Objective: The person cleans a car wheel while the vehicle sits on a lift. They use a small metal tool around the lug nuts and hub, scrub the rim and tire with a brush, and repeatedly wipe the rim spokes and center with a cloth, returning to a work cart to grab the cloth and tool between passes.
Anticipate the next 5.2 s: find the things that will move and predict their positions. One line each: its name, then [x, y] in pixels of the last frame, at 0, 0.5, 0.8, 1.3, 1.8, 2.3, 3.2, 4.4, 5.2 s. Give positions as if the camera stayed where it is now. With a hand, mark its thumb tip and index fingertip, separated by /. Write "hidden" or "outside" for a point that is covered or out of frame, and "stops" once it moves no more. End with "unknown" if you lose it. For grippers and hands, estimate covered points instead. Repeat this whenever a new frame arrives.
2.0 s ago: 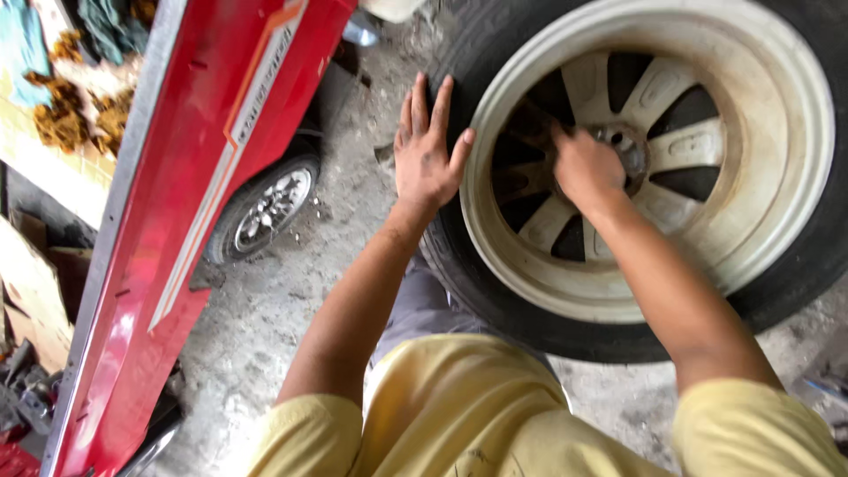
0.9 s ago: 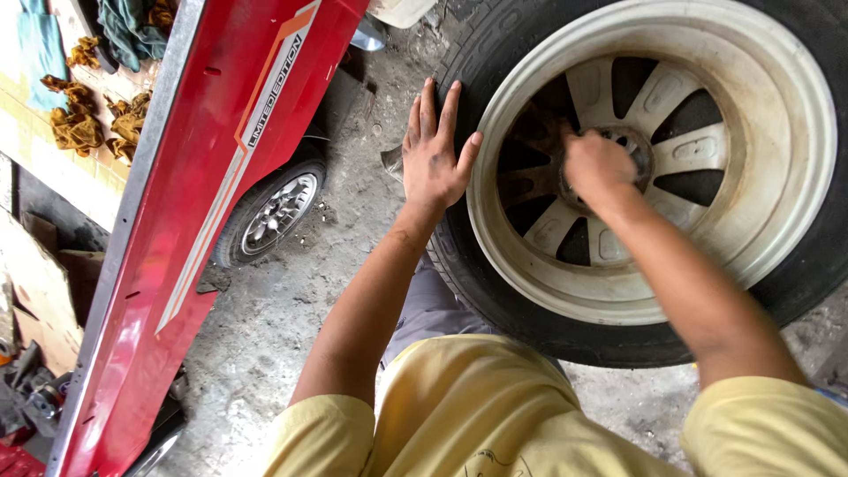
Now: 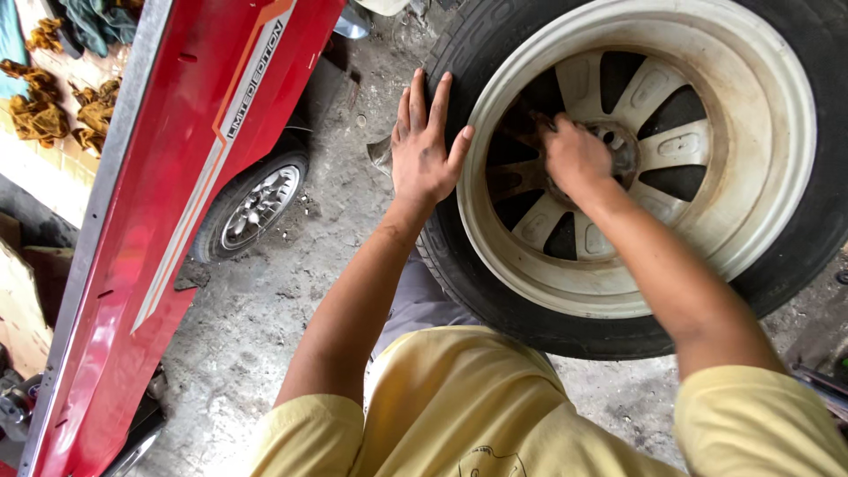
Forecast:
small metal-handled brush: [541, 121] [544, 123] [539, 123] [544, 129] [519, 129] [517, 164] [505, 156] [491, 161] [514, 168]
left hand: [472, 129]/[444, 75] [470, 128]/[441, 76] [469, 128]/[439, 76] [467, 131]/[438, 78] [467, 135]/[440, 83] [468, 148]/[445, 95] [466, 148]/[444, 95] [458, 142]/[436, 91] [462, 140]/[439, 89]
right hand: [560, 148]/[547, 135] [559, 146]/[556, 138] [554, 148]/[551, 131] [545, 155]/[536, 130] [519, 151]/[519, 115] [527, 200]/[528, 186] [515, 184]/[512, 166] [495, 175]/[494, 150] [508, 164]/[506, 149]

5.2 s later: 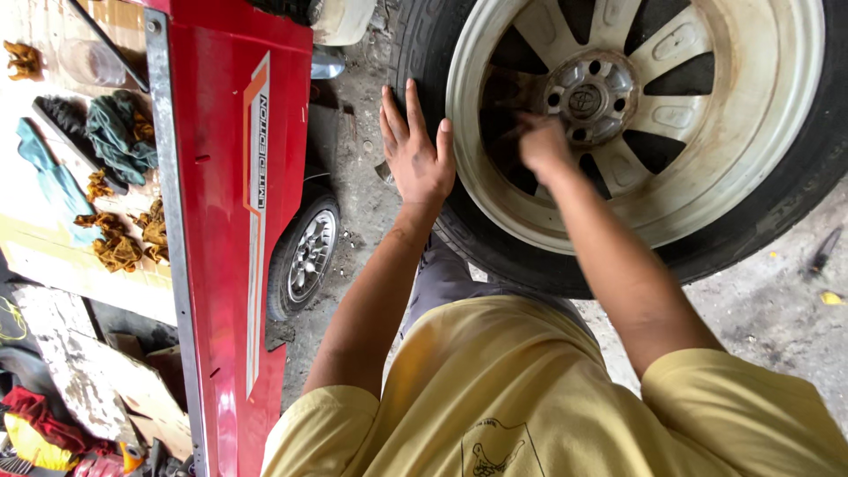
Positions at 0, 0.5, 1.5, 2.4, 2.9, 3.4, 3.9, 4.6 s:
small metal-handled brush: [517, 125] [498, 127] [514, 131] [504, 125] [551, 118] [553, 127] [412, 91] [212, 161]
left hand: [448, 120]/[408, 81] [451, 125]/[411, 86] [450, 124]/[411, 87] [457, 130]/[420, 90] [462, 118]/[426, 76] [380, 93]/[390, 63] [235, 185]/[246, 155] [156, 243]/[164, 216]
right hand: [508, 123]/[502, 110] [507, 130]/[502, 120] [508, 138]/[501, 122] [509, 133]/[505, 122] [550, 133]/[556, 110] [549, 154]/[562, 116] [441, 110]/[425, 80] [249, 155]/[231, 145]

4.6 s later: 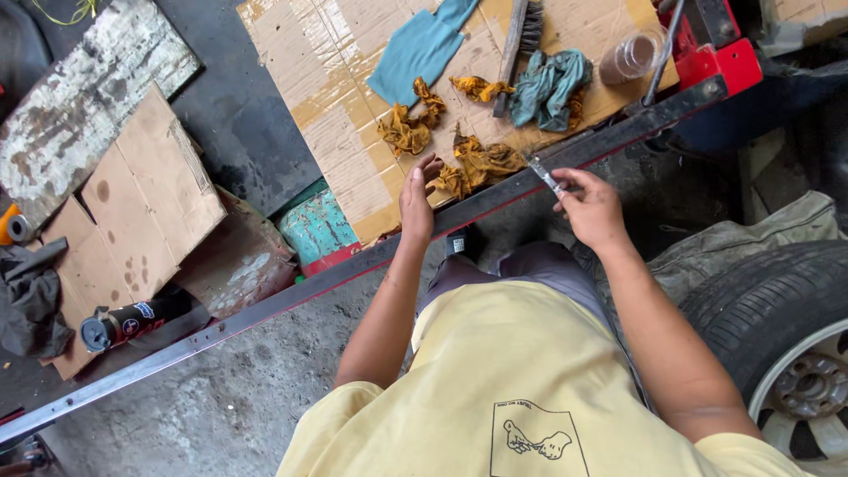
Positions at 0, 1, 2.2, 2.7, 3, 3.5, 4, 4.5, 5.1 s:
small metal-handled brush: [545, 176] [505, 142] [505, 142] [505, 142] [505, 142] [505, 142] [505, 142] [505, 142] hidden
crumpled teal cloth: [549, 89] [549, 89] [646, 100] [665, 173] [729, 251] [812, 445] outside [761, 374] [715, 328]
left hand: [416, 167]/[433, 150] [395, 159]/[409, 145] [417, 159]/[436, 139] [444, 156]/[463, 135] [504, 164]/[523, 148] [628, 226]/[640, 218] [668, 295]/[675, 282] [720, 295]/[736, 254] [711, 308]/[722, 263]
right hand: [560, 195]/[553, 174] [561, 107]/[566, 106] [696, 74]/[690, 68] [755, 135]/[748, 129] [774, 234]/[797, 220] [825, 445]/outside outside [745, 357]/[758, 346] [672, 325]/[704, 313]

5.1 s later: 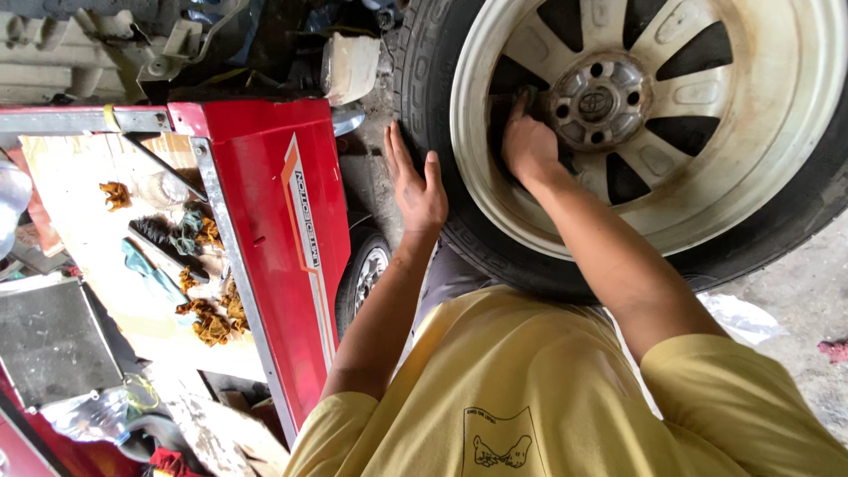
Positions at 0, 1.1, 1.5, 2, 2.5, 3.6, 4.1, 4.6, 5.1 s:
crumpled teal cloth: [526, 101] [501, 145] [493, 130] [495, 121] [497, 115] [511, 128] [547, 121] [523, 118] [515, 120]
right hand: [515, 133]/[522, 90] [501, 155]/[494, 129] [492, 146]/[483, 118] [492, 143]/[487, 108] [499, 146]/[494, 91] [528, 161]/[505, 115] [557, 144]/[560, 121] [534, 144]/[526, 125] [523, 134]/[519, 122]

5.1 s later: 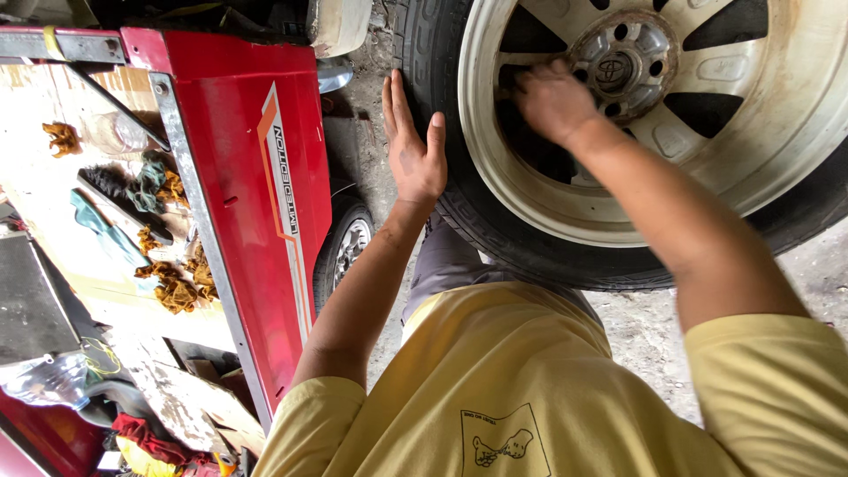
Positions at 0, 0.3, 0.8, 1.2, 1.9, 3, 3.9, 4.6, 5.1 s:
crumpled teal cloth: [517, 85] [537, 83] [513, 87] [515, 109] [513, 78] [613, 112] [165, 175] [137, 166] [137, 166]
left hand: [440, 113]/[391, 73] [439, 113]/[390, 72] [436, 112]/[387, 73] [435, 112]/[389, 72] [436, 108]/[391, 69] [352, 124]/[330, 85] [158, 272]/[164, 237] [160, 279]/[168, 248] [166, 281]/[174, 254]
right hand: [525, 101]/[521, 88] [541, 100]/[538, 98] [502, 91]/[501, 81] [505, 116]/[504, 104] [518, 105]/[514, 103] [673, 21]/[651, 32] [126, 64]/[163, 91] [215, 152]/[215, 145] [228, 169]/[218, 158]

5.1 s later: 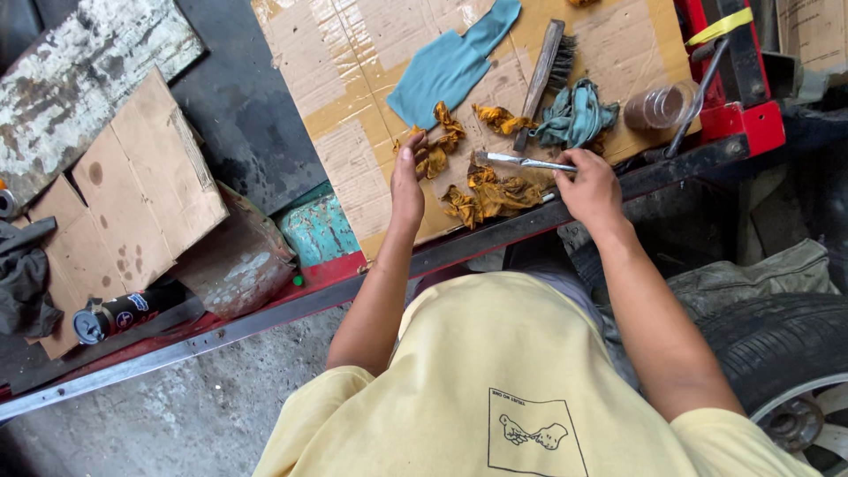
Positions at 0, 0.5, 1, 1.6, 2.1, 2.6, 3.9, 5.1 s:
small metal-handled brush: [526, 163] [571, 161] [760, 127] [713, 116] [738, 138] [721, 155] [832, 456] [735, 398]
left hand: [406, 147]/[421, 129] [425, 145]/[440, 129] [463, 130]/[477, 115] [472, 125]/[486, 112] [472, 129]/[486, 115] [458, 132]/[475, 117] [619, 208]/[636, 194] [710, 341]/[762, 313]
right hand: [554, 172]/[562, 160] [560, 170]/[567, 158] [756, 125]/[770, 125] [697, 117]/[703, 113] [753, 139]/[749, 142] [742, 159]/[734, 153] [793, 422]/[802, 429] [683, 383]/[695, 363]

